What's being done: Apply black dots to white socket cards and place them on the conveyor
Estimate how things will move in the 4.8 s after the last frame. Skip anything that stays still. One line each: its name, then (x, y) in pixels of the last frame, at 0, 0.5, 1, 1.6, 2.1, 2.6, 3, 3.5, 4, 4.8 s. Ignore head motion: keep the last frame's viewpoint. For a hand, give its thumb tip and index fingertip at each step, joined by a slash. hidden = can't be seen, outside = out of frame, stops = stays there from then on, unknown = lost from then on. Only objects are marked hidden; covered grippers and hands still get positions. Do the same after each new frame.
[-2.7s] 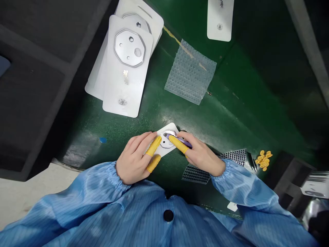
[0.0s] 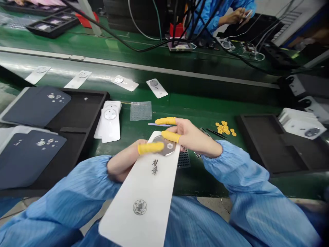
white socket card: (148, 182) (227, 165) (235, 165) stops
white socket card: (157, 88) (157, 88) (159, 90) (151, 91) (164, 158) (166, 157) (164, 154) (148, 157) (162, 149) (164, 150)
clear sheet of black dots: (184, 158) (184, 158) (184, 158) (173, 154) (170, 153) (165, 149) (164, 150) (165, 145) stops
left hand: (165, 153)/(163, 160) (182, 126)/(179, 117) (166, 94)/(154, 85) (150, 95)/(148, 83) (168, 157)/(166, 156) (167, 160)/(165, 158) (161, 161)/(163, 158) (147, 153)/(144, 139) (163, 153)/(157, 136) (165, 151)/(160, 137)
right hand: (161, 136)/(155, 125) (229, 151)/(231, 144) (212, 154)/(211, 143) (179, 152)/(177, 144) (175, 151)/(168, 148) (166, 154)/(160, 153) (163, 152)/(159, 150) (172, 150)/(169, 144) (170, 146)/(161, 140) (169, 147)/(164, 134)

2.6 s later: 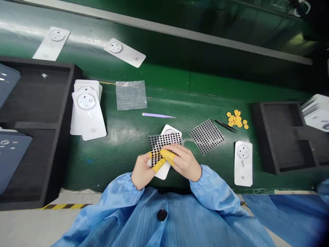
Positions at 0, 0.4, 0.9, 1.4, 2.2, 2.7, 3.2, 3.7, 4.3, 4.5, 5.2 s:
white socket card: (167, 152) (164, 148) (141, 157) (159, 149) (163, 153) (135, 155) (143, 160) (130, 150) (155, 163) (155, 163) (154, 159)
clear sheet of black dots: (166, 148) (164, 148) (168, 149) (168, 149) (168, 149) (168, 148) (171, 148) (171, 148) (168, 143) (168, 143) (178, 138)
left hand: (169, 164)/(166, 159) (161, 161)/(163, 157) (144, 165)/(139, 138) (164, 164)/(156, 140) (167, 161)/(160, 138) (140, 141)/(133, 135) (147, 146)/(145, 141) (138, 143)/(131, 129) (163, 156)/(166, 156) (158, 158)/(160, 161) (152, 161)/(147, 138)
right hand: (167, 157)/(160, 156) (163, 152)/(159, 150) (176, 155)/(173, 151) (174, 155)/(162, 148) (173, 153)/(167, 138) (171, 150)/(172, 138) (171, 151)/(169, 141) (172, 150)/(167, 144) (171, 152)/(164, 151) (166, 151)/(161, 148) (163, 150)/(154, 149)

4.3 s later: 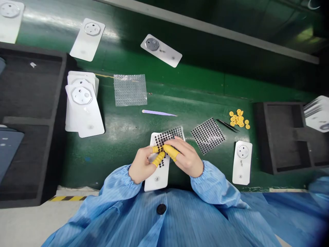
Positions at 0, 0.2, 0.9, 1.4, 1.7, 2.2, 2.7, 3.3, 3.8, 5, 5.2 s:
white socket card: (157, 165) (157, 165) (155, 160) (161, 161) (158, 161) (159, 162) (246, 157) (244, 161) stops
white socket card: (161, 51) (161, 51) (161, 51) (161, 51) (161, 51) (161, 51) (161, 51) (190, 50) (125, 78) (167, 167) (167, 167)
clear sheet of black dots: (169, 143) (169, 142) (181, 141) (181, 141) (181, 141) (181, 141) (181, 141) (181, 141) (181, 151) (174, 149) (174, 149)
left hand: (163, 156)/(167, 156) (158, 156)/(160, 160) (153, 163)/(148, 138) (163, 168)/(164, 144) (162, 164)/(161, 150) (158, 148)/(157, 145) (179, 91)/(174, 80) (180, 56)/(168, 36) (114, 58)/(82, 6) (167, 154)/(166, 150) (164, 155)/(165, 151)
right hand: (173, 152)/(165, 151) (166, 151)/(162, 148) (165, 152)/(156, 152) (163, 162)/(156, 149) (161, 160)/(152, 145) (162, 152)/(165, 128) (249, 150)/(251, 143) (207, 142)/(212, 130) (184, 142)/(184, 134) (169, 153)/(164, 153) (168, 150)/(163, 147)

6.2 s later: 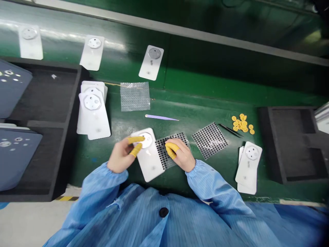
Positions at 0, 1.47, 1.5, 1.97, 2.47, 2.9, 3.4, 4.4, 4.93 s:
white socket card: (148, 154) (157, 154) (157, 155) (155, 155) (153, 156) (140, 146) (139, 150) (149, 154) (156, 155)
clear sheet of black dots: (172, 151) (178, 140) (178, 140) (178, 140) (178, 140) (178, 140) (172, 147) (164, 150) hidden
left hand: (144, 146)/(146, 141) (148, 143)/(143, 132) (148, 142)/(142, 131) (160, 151)/(158, 147) (157, 153)/(155, 150) (142, 142)/(137, 133) (144, 143)/(141, 131) (151, 150)/(155, 143) (155, 162)/(155, 142)
right hand: (169, 149)/(166, 146) (166, 160)/(161, 143) (168, 158)/(164, 142) (167, 152)/(169, 139) (165, 154)/(166, 143) (168, 151)/(171, 135) (174, 148)/(171, 142) (170, 146)/(167, 144) (162, 157)/(151, 148)

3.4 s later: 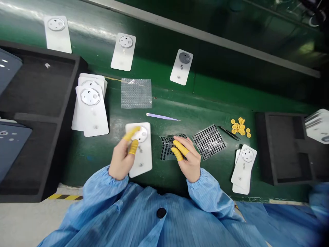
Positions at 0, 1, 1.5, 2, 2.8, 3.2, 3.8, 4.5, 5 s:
white socket card: (139, 150) (148, 154) (158, 156) (160, 155) (165, 161) (166, 163) (166, 163) (161, 166) (160, 162)
clear sheet of black dots: (173, 148) (165, 151) hidden hidden (171, 152) stops
left hand: (144, 143)/(141, 130) (151, 149)/(155, 142) (157, 162)/(158, 142) (152, 165)/(161, 155) (162, 157)/(159, 135) (165, 168)/(163, 143) (163, 162)/(158, 136) (163, 150)/(165, 147) (160, 153)/(162, 150)
right hand: (174, 149)/(172, 142) (170, 146)/(167, 144) (164, 158)/(154, 149) (163, 159)/(160, 156) (174, 151)/(172, 142) (167, 157)/(162, 149) (172, 156)/(166, 146) (172, 150)/(176, 137) (171, 152)/(175, 140)

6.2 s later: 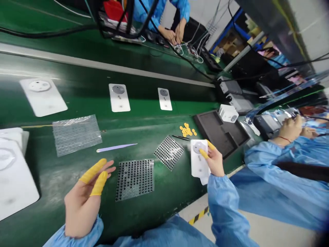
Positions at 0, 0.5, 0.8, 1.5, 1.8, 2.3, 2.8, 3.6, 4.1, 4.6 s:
white socket card: (164, 99) (165, 98) (143, 111) (53, 165) (1, 164) outside outside stops
white socket card: (119, 97) (119, 97) (119, 97) (119, 97) (119, 97) (132, 98) (70, 178) (115, 194) (115, 194) (81, 205)
clear sheet of black dots: (135, 178) (135, 178) (135, 178) (135, 178) (135, 178) (135, 178) (135, 178) (124, 180) (128, 177) (121, 178)
stack of white socket cards: (14, 172) (14, 172) (14, 172) (14, 172) outside outside outside stops
left hand: (107, 174)/(104, 162) (111, 171)/(108, 160) (103, 169)/(101, 159) (29, 182)/(17, 165) (19, 174)/(9, 165) (24, 178)/outside (60, 173)/(20, 161) (123, 185)/(125, 178) (120, 190)/(125, 179) (87, 201)/(46, 185)
right hand: (197, 148)/(200, 140) (165, 106)/(173, 100) unknown

